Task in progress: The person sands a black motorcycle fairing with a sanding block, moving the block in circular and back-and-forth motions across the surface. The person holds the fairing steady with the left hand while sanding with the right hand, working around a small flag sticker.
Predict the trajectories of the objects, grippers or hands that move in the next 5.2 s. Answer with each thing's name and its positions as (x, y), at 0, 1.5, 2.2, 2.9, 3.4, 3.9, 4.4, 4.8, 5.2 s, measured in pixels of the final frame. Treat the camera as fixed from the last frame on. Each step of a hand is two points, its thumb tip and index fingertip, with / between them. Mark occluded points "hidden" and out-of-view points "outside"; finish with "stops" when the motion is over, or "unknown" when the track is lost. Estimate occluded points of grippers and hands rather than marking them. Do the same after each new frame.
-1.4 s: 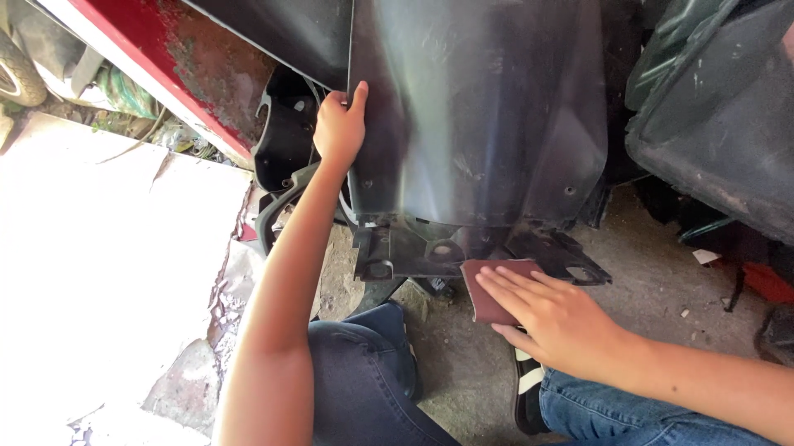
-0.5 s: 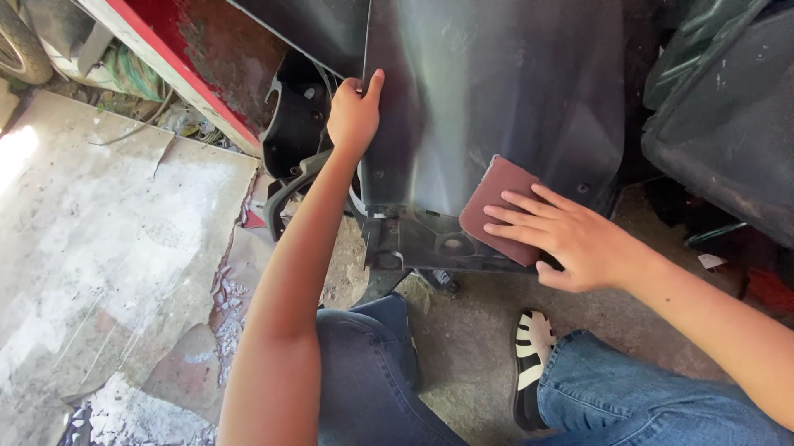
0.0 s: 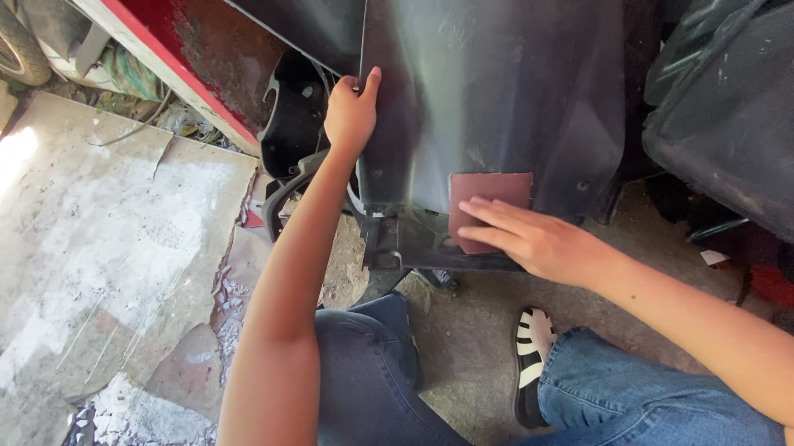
reddish-brown sandpaper sheet: (490, 212) (489, 200) (455, 193) (464, 195) (449, 189) (401, 245) (394, 262) (391, 255) (386, 250)
right hand: (503, 243)/(467, 231) (485, 239)/(467, 216) (448, 232)/(435, 210) (457, 237)/(439, 206) (427, 224)/(424, 180) (398, 236)/(392, 224) (391, 278)/(374, 254) (392, 275)/(384, 255) (395, 265)/(386, 246)

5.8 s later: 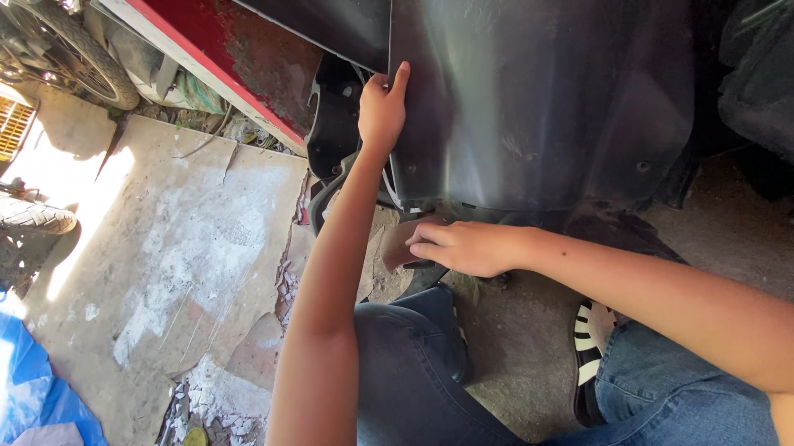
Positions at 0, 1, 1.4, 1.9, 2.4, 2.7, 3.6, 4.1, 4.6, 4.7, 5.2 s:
reddish-brown sandpaper sheet: (416, 243) (416, 238) (417, 248) (420, 247) (414, 261) (419, 263) (500, 273) (517, 271) (515, 269) (517, 273) (593, 278)
right hand: (417, 249)/(417, 242) (411, 244)/(405, 229) (430, 244)/(418, 241) (434, 255)/(412, 243) (426, 265)/(399, 251) (437, 265)/(414, 253) (525, 276)/(496, 267) (493, 315)/(487, 252) (488, 331)/(484, 258) (498, 325)/(490, 252) (545, 318)/(564, 249)

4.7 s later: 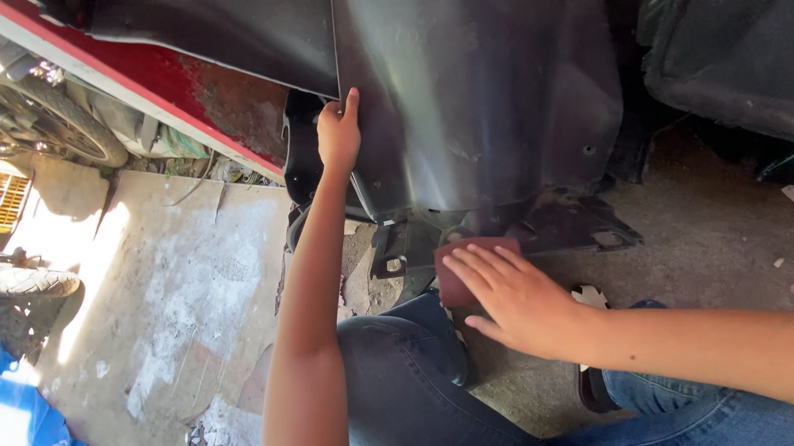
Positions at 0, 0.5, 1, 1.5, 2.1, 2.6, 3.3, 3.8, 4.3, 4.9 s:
reddish-brown sandpaper sheet: (478, 270) (551, 264) (566, 230) (555, 216) (566, 239) (568, 228) (561, 231) (560, 241) (544, 260) (498, 245)
right hand: (468, 323)/(449, 253) (512, 309)/(522, 240) (543, 251)/(564, 205) (532, 224)/(550, 201) (542, 249)/(551, 219) (544, 267)/(560, 211) (538, 251)/(552, 213) (539, 288)/(552, 223) (509, 320)/(514, 236) (490, 311)/(468, 232)

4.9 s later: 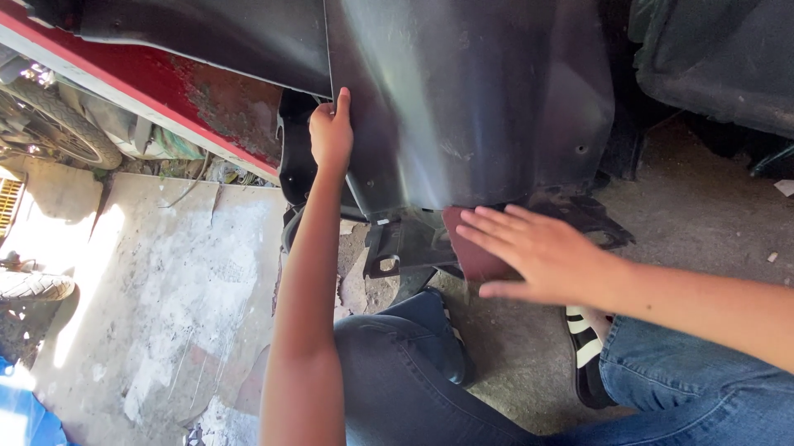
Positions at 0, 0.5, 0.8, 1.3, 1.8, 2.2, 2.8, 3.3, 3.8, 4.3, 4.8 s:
reddish-brown sandpaper sheet: (486, 244) (472, 264) (467, 263) (455, 193) (441, 244) (458, 247) (423, 249) (411, 268) (374, 260) (370, 267) (379, 261)
right hand: (479, 309)/(457, 232) (491, 290)/(447, 248) (478, 293)/(444, 253) (457, 224)/(440, 178) (462, 282)/(425, 232) (516, 259)/(445, 239) (408, 254)/(429, 235) (411, 299)/(416, 261) (370, 293)/(377, 242) (366, 296)/(371, 238) (381, 294)/(371, 244)

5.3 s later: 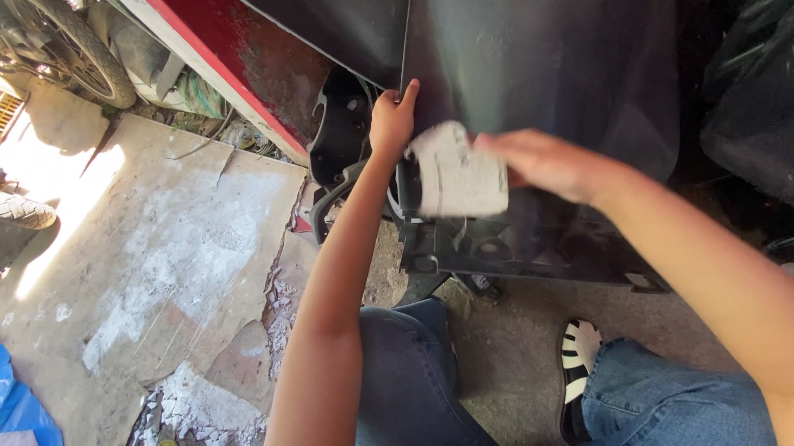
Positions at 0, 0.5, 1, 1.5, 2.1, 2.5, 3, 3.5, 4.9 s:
reddish-brown sandpaper sheet: (459, 173) (456, 178) (491, 158) (476, 161) (465, 178) (478, 184) (536, 153) (555, 165) (568, 187)
left hand: (414, 81)/(396, 94) (414, 78)/(402, 96) (413, 80)/(397, 94) (410, 79)/(401, 96) (396, 76)/(403, 108) (400, 78)/(403, 102) (400, 79)/(403, 104) (403, 79)/(403, 109) (406, 85)/(409, 110)
right hand: (482, 139)/(467, 159) (482, 165)/(464, 136) (499, 199)/(485, 174) (463, 212)/(451, 175) (465, 205)/(455, 177) (481, 211)/(463, 183) (534, 198)/(515, 166) (549, 213)/(536, 182) (551, 202)/(573, 172)

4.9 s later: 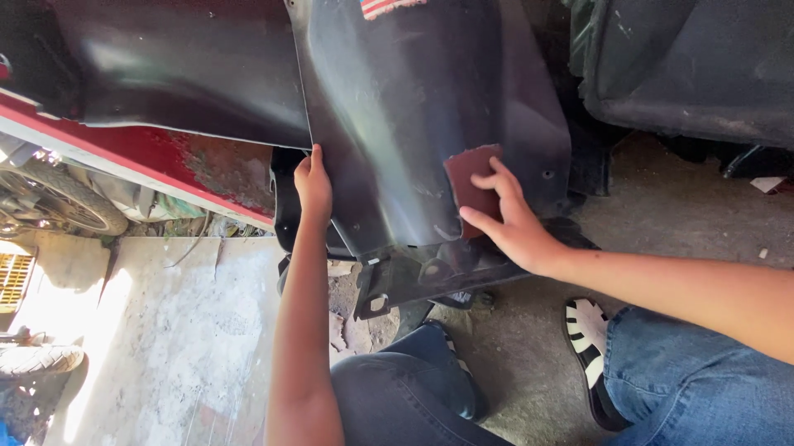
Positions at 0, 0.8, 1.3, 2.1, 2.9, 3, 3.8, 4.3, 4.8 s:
reddish-brown sandpaper sheet: (478, 190) (481, 157) (480, 161) (497, 163) (545, 130) (542, 144) (538, 162) (534, 136) (525, 109)
right hand: (467, 209)/(478, 175) (498, 191)/(473, 143) (504, 191)/(464, 143) (518, 202)/(484, 139) (529, 170)/(509, 140) (551, 184)/(511, 167) (537, 193)/(517, 156) (531, 160)/(520, 118) (500, 132)/(503, 94)

